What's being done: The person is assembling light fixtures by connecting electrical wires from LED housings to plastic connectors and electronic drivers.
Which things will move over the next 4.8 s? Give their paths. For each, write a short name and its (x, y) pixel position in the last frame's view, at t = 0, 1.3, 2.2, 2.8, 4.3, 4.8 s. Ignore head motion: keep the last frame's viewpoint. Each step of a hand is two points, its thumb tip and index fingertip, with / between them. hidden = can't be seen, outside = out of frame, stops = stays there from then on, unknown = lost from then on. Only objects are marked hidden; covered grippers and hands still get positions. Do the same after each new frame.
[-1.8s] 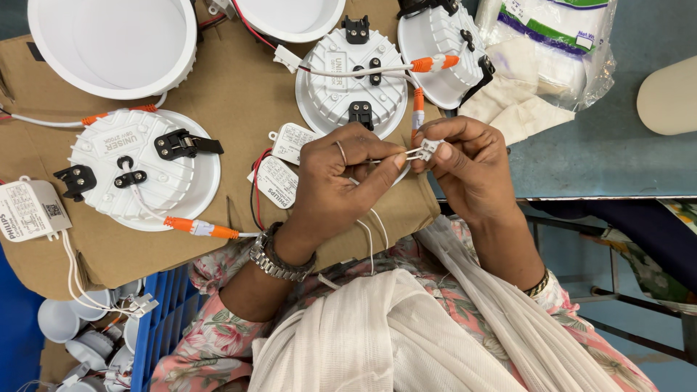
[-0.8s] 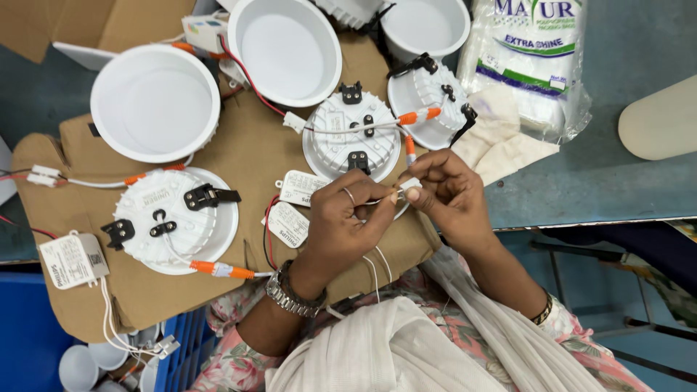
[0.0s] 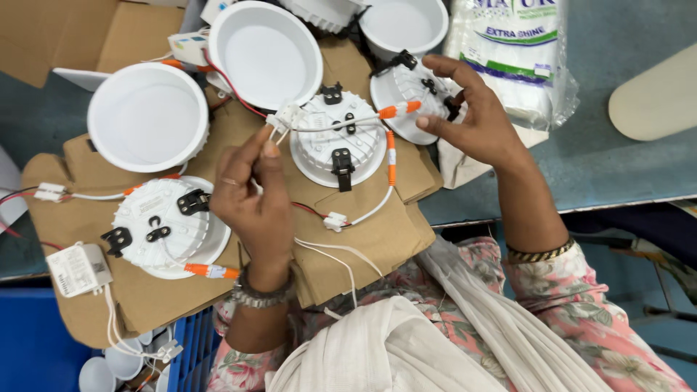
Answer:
white push-in wire connector: (284, 118) hidden hidden (290, 88) (290, 88) hidden
white Philips LED driver: hidden (262, 215) (271, 226) (284, 242) (288, 240) (272, 234)
left hand: (280, 148)/(275, 129) (282, 237)/(271, 195) (362, 240)/(364, 207) (382, 236)/(380, 233) (372, 201)/(373, 196) (346, 188)/(352, 177)
right hand: (421, 122)/(431, 65) (361, 206)/(339, 203) (392, 225)/(381, 225) (467, 122)/(469, 98) (428, 90)/(427, 79) (418, 113)/(419, 108)

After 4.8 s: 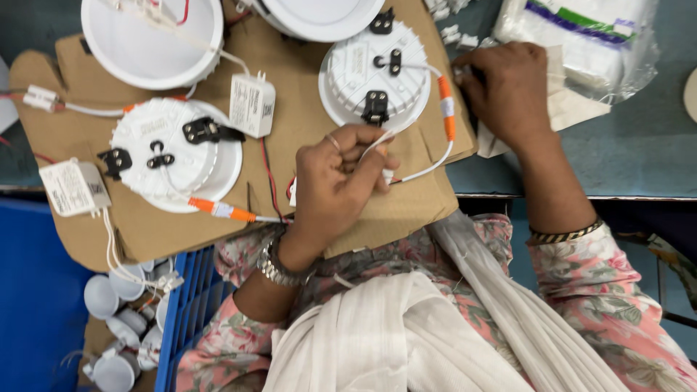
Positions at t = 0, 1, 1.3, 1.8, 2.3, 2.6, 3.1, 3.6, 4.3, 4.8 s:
white push-in wire connector: hidden (464, 127) (454, 133) (440, 143) (447, 140) (448, 148) (439, 158) (436, 155) (431, 156) (418, 154)
left hand: (380, 151)/(387, 140) (375, 144)/(391, 131) (386, 147)/(399, 138) (393, 155)/(399, 150) (396, 166)/(395, 162) (393, 171)/(388, 167) (393, 171)/(394, 165) (400, 176)/(400, 168) (405, 173)/(403, 164) (392, 153)/(398, 141)
right hand: (461, 76)/(463, 71) (473, 136)/(473, 122) (466, 119)/(461, 101) (436, 156)/(443, 131) (457, 146)/(447, 135) (440, 158)/(437, 133) (438, 169)/(442, 147) (436, 166)/(449, 128) (428, 167)/(443, 145) (433, 153)/(425, 141)

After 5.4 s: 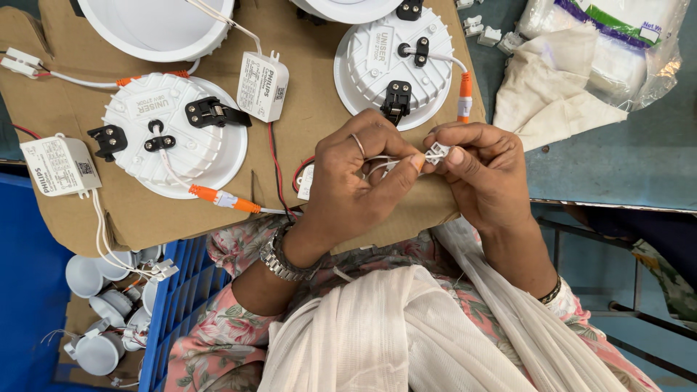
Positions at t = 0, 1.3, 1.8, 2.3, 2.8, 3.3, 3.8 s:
right hand: (455, 150)/(444, 136) (455, 150)/(483, 150) (445, 150)/(472, 147) (440, 146)/(472, 154) (443, 154)/(470, 148) (449, 153)/(476, 154) (449, 155)/(478, 152)

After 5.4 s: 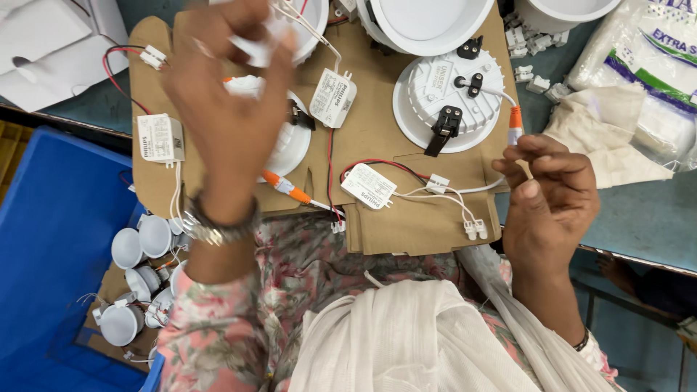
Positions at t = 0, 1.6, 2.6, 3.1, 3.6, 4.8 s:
white LED driver with teal sticker: hidden outside (315, 9) (379, 114) (418, 178) (445, 191)
round white LED downlight housing: (428, 17) outside outside stops
left hand: (289, 48)/(266, 25) outside outside (517, 202)/(513, 181) (440, 198)/(458, 151) (482, 229)/(487, 137)
right hand: (522, 183)/(537, 169) (519, 182)/(528, 176) (533, 181)/(540, 180) (564, 204)/(528, 156) (590, 176)/(588, 171) (460, 179)/(465, 173)

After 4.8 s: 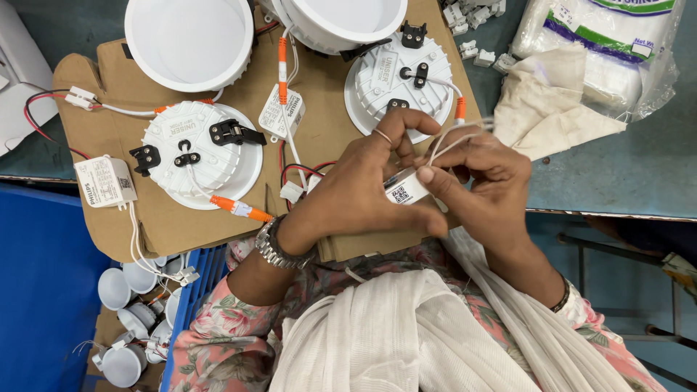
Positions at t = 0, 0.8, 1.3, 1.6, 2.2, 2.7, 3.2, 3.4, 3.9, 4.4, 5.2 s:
white LED driver with teal sticker: (407, 188) (410, 213) (415, 185) (418, 182) (388, 196) (379, 186) (356, 178) (345, 170) (345, 162) (343, 156) (344, 153)
left hand: (446, 225)/(436, 129) (435, 231)/(438, 166) (434, 188)/(428, 136) (448, 197)/(425, 157) (413, 216)/(402, 181) (460, 194)/(443, 124) (482, 166)/(479, 147) (471, 166)/(468, 153) (455, 164)/(452, 160) (450, 166)/(445, 160) (452, 167)/(447, 162)
right hand: (423, 173)/(427, 165) (610, 65)/(579, 82) (432, 171)/(436, 158) (469, 142)/(456, 150) (542, 107)/(521, 126) (513, 130)/(485, 144) (523, 136)/(497, 146) (506, 140)/(481, 150) (503, 136)/(479, 137) (466, 156)/(484, 128) (483, 153)/(492, 124)

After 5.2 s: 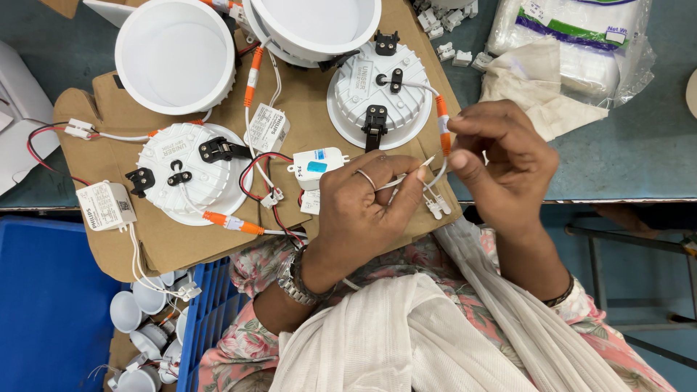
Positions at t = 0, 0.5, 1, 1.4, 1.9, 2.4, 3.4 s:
left hand: (421, 172)/(416, 167) (422, 175)/(417, 168) (412, 167)/(413, 160) (408, 170)/(408, 167) (396, 174)/(396, 172) (394, 175)/(398, 170) (402, 186)/(399, 177)
right hand: (450, 155)/(457, 127) (446, 154)/(444, 153) (437, 156)/(432, 155) (436, 160)/(434, 142) (481, 104)/(484, 115) (423, 162)/(419, 152) (438, 161)/(423, 168)

